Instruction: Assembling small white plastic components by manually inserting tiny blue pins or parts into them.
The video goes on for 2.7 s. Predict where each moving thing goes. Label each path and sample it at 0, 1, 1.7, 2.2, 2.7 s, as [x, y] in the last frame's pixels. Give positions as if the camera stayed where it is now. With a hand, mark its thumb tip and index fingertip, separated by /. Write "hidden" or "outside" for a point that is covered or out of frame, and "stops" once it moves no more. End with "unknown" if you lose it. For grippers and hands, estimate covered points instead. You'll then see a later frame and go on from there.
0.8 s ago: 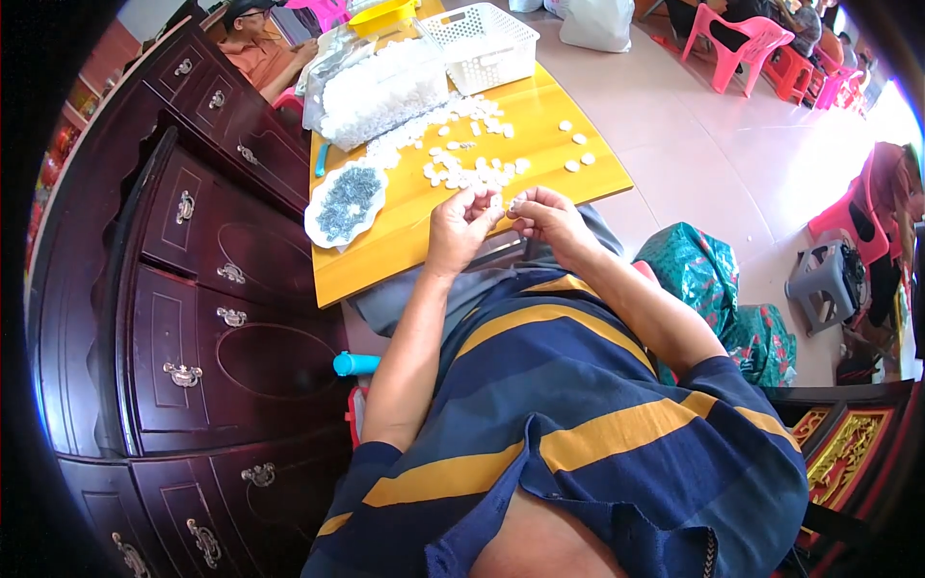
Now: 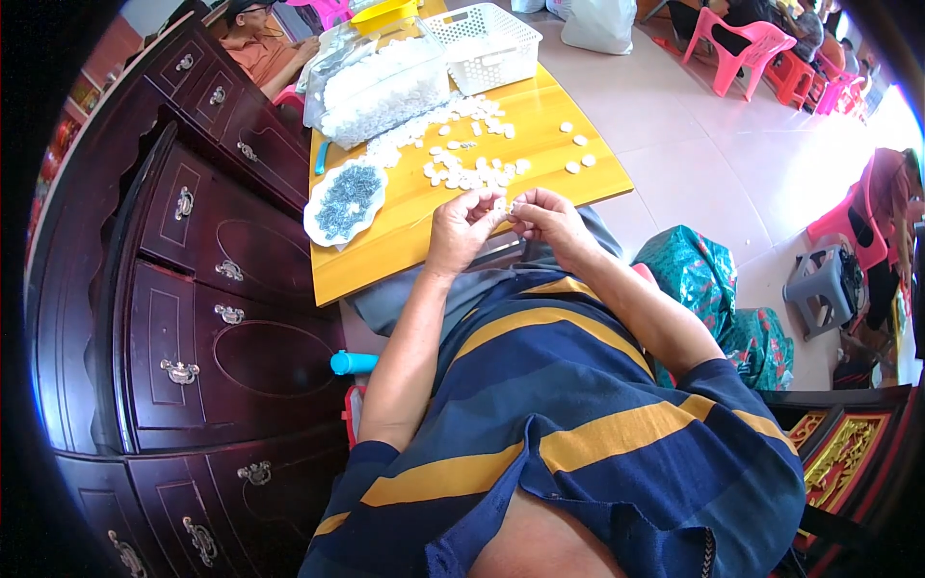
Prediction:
right hand: [515, 205]/[515, 207] [514, 205]/[506, 209] [514, 204]/[503, 210] [514, 203]/[507, 210] [548, 194]/[553, 198]

